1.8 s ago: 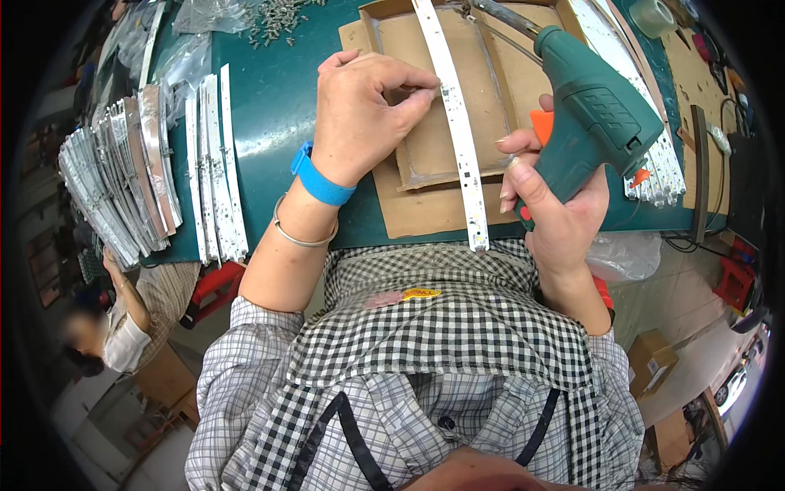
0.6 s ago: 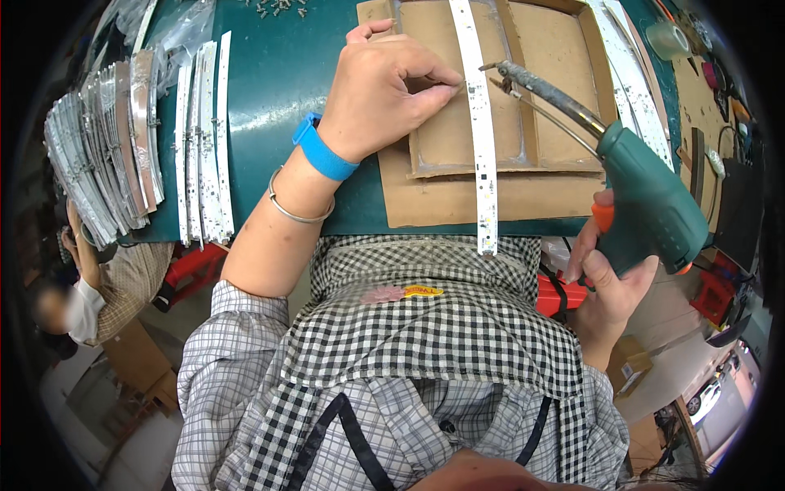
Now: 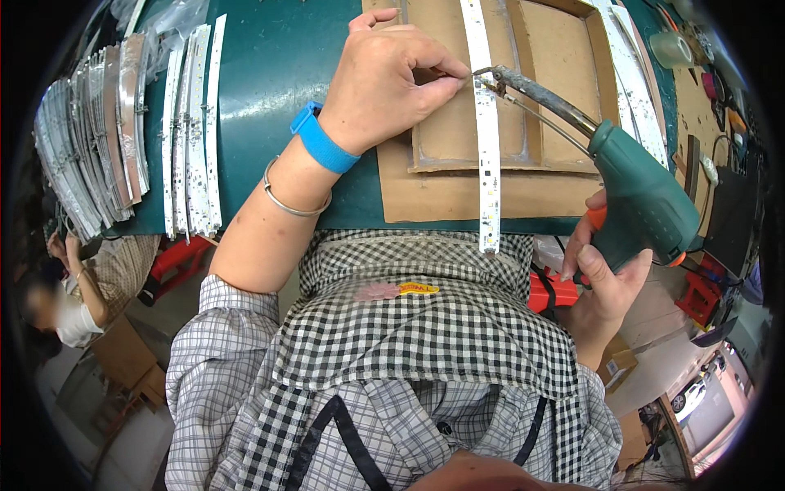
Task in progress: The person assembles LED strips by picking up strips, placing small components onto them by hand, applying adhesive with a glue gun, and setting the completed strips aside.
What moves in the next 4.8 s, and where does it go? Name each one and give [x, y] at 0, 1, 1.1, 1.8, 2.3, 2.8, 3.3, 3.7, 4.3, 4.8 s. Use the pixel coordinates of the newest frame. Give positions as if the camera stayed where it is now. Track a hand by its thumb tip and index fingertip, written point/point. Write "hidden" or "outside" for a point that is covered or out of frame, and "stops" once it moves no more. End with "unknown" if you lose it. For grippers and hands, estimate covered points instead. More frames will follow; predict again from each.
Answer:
green soldering gun with orange trigger: [635, 187] [726, 230] [724, 230] [712, 178] [671, 127] [676, 130] [668, 124] [681, 153] [581, 118] [621, 136]
white LED strip: [486, 117] [486, 117] [486, 117] [453, 80] [237, 124] [206, 116] [213, 124] stops
small electronic component: [471, 76] [468, 71] [468, 71] [435, 59] hidden hidden hidden hidden hidden hidden
small electronic component: hidden hidden hidden hidden hidden hidden hidden hidden [336, 18] [339, 43]
left hand: [457, 76]/[461, 71] [434, 108]/[456, 92] [435, 121]/[460, 106] [431, 261]/[459, 240] [275, 235]/[283, 218] [223, 212]/[233, 198] [236, 143]/[244, 126] [298, 3]/outside [329, 16]/[319, 9] [328, 40]/[327, 29]
right hand: [580, 249]/[609, 188] [675, 268]/[690, 202] [675, 268]/[690, 202] [666, 190]/[698, 183] [656, 156]/[687, 141] [661, 156]/[693, 143] [653, 154]/[685, 136] [657, 175]/[689, 161] [520, 164]/[544, 141] [549, 168]/[590, 139]

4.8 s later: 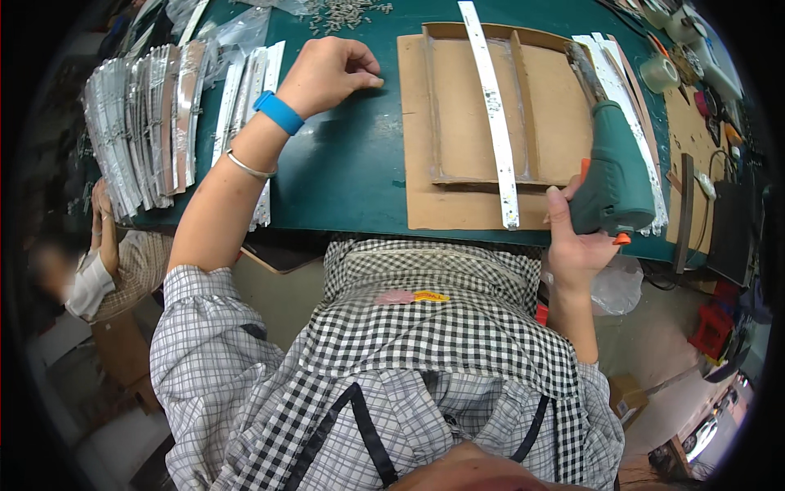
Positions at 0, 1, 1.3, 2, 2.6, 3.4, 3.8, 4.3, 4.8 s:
green soldering gun with orange trigger: [613, 160] [572, 122] [579, 110] [617, 100] [588, 101] [602, 90] [595, 97] [591, 101] [634, 133]
small electronic component: [380, 81] [510, 163] [513, 155] [532, 138] [525, 131] [525, 131] [523, 157] [520, 151] [487, 101]
left hand: [371, 78]/[371, 68] [495, 168]/[499, 156] [496, 153]/[502, 143] [520, 146]/[527, 135] [519, 134]/[523, 128] [516, 138]/[514, 133] [512, 163]/[509, 151] [506, 164]/[507, 151] [478, 100]/[482, 95]
right hand: [552, 193]/[587, 165] [516, 177]/[538, 154] [523, 164]/[546, 134] [530, 145]/[572, 102] [534, 145]/[562, 108] [533, 135]/[564, 87] [535, 155]/[558, 100] [535, 151]/[548, 120] [580, 173]/[600, 132]

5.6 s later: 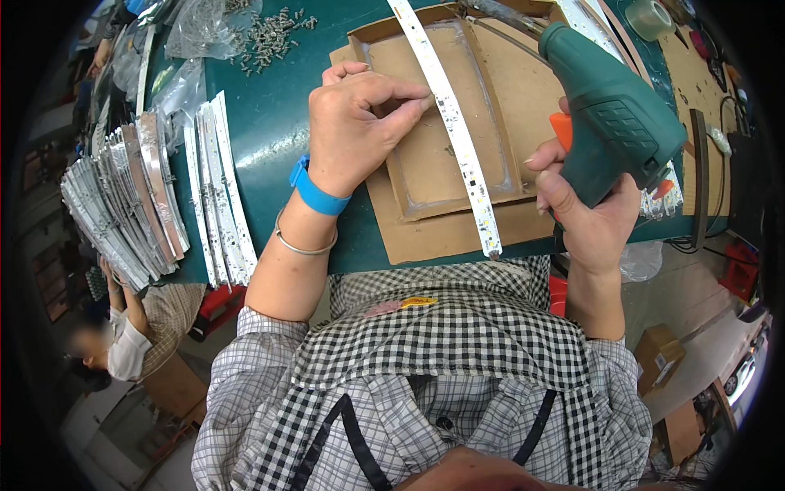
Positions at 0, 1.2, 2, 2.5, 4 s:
green soldering gun with orange trigger: [601, 104] [585, 104] [647, 177] [618, 165] [727, 197]
left hand: [419, 101]/[421, 93] [432, 98]/[441, 91] [425, 97]/[432, 89] [438, 99]/[440, 91] [487, 233]/[503, 217]
right hand: [539, 177]/[562, 110] [514, 191]/[534, 101] [590, 241]/[609, 169] [569, 240]/[589, 181] [666, 247]/[690, 174]

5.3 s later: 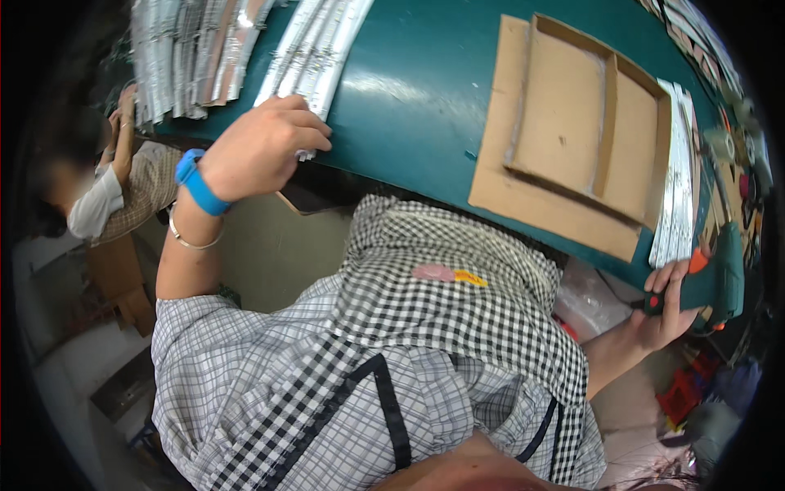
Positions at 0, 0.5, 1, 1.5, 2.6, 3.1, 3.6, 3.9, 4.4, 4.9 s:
green soldering gun with orange trigger: [729, 260] [735, 268] [684, 197] [715, 260] [679, 179] [676, 178] [692, 201] [690, 203] [687, 206] [686, 235]
white LED strip: hidden hidden hidden [653, 171] [585, 159] stops
small electronic component: [562, 141] [562, 126] [562, 109] [562, 90] [608, 190] [600, 200] [572, 137] [570, 139] stops
left hand: [292, 148]/[320, 142] [552, 131]/[563, 126] [548, 132]/[552, 127] [554, 93]/[553, 86] [602, 188]/[603, 179] [591, 205]/[592, 193] [559, 134]/[564, 129] [556, 134]/[563, 132] stops
right hand: [678, 274]/[700, 246] [675, 256]/[711, 252] [662, 224]/[699, 218] [643, 252]/[688, 237] [611, 193]/[649, 165] [613, 199]/[649, 168] [633, 215]/[658, 188] unknown

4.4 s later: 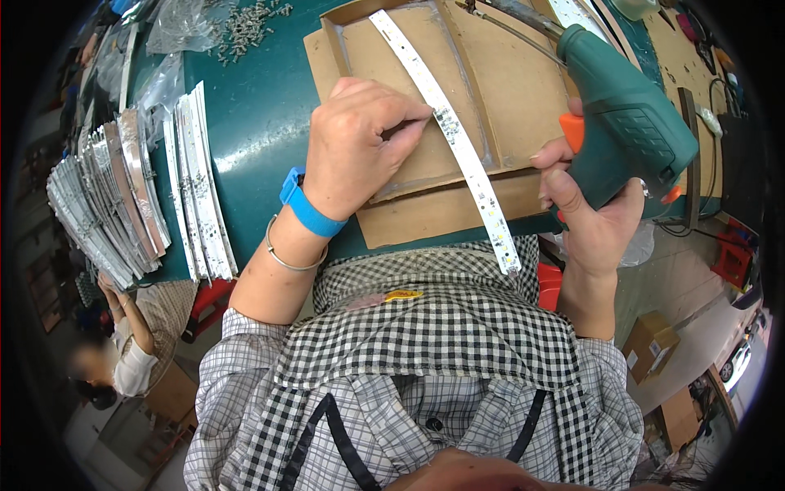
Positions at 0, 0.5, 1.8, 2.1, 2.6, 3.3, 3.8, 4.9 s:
green soldering gun with orange trigger: [619, 101] [637, 137] [641, 162] [658, 161] [716, 162] [634, 100] [623, 104] [644, 121]
white LED strip: [454, 133] [454, 133] [454, 133] [454, 133] [454, 133] [353, 129] [209, 181] [209, 181]
small electronic component: [433, 113] [434, 116] [434, 115] [433, 113] [426, 113] [317, 98] hidden hidden
left hand: [419, 121]/[424, 114] [419, 120]/[425, 111] [422, 119]/[429, 112] [421, 118]/[428, 109] [464, 224]/[493, 211] [387, 271]/[402, 244] [214, 254]/[215, 232] [239, 261]/[215, 233]
right hand: [551, 172]/[576, 108] [578, 207]/[600, 136] [603, 241]/[612, 170] [622, 241]/[626, 161] [651, 188]/[681, 149] [621, 136]/[650, 108] [621, 138]/[647, 110] [558, 186]/[598, 129]

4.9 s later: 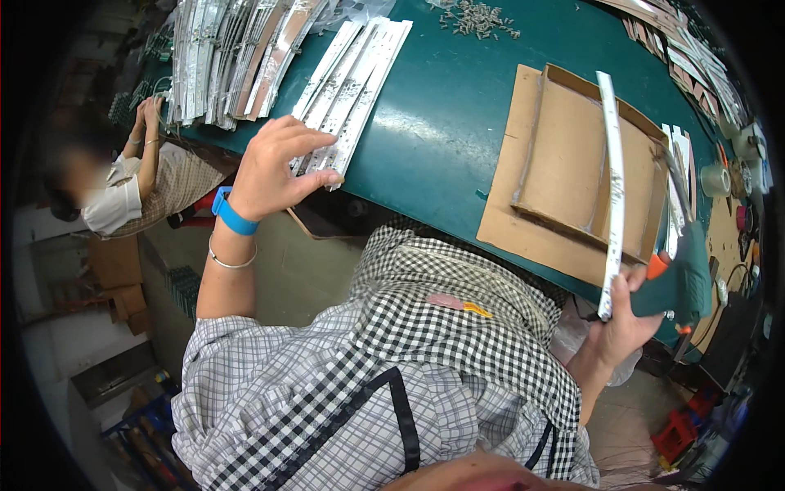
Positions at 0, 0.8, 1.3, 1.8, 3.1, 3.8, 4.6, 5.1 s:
green soldering gun with orange trigger: [691, 260] [661, 261] [669, 259] [679, 271] [658, 157] [656, 157] [659, 177] [685, 224]
white LED strip: [616, 190] [587, 170] stops
small electronic component: hidden [511, 43] [498, 51] [562, 125] [585, 163] [590, 188] [584, 176] [572, 152]
left hand: [333, 179]/[334, 139] [509, 40]/[501, 30] [489, 50]/[494, 43] [557, 120]/[565, 113] [581, 156]/[579, 154] [582, 189]/[594, 178] [573, 177]/[584, 170] [561, 154]/[567, 146]
right hand: [618, 277]/[659, 253] [602, 260]/[634, 255] [611, 264]/[652, 249] [621, 269]/[662, 258] [598, 178]/[631, 146] [602, 190]/[627, 155] [608, 203]/[627, 181] [633, 240]/[656, 216]

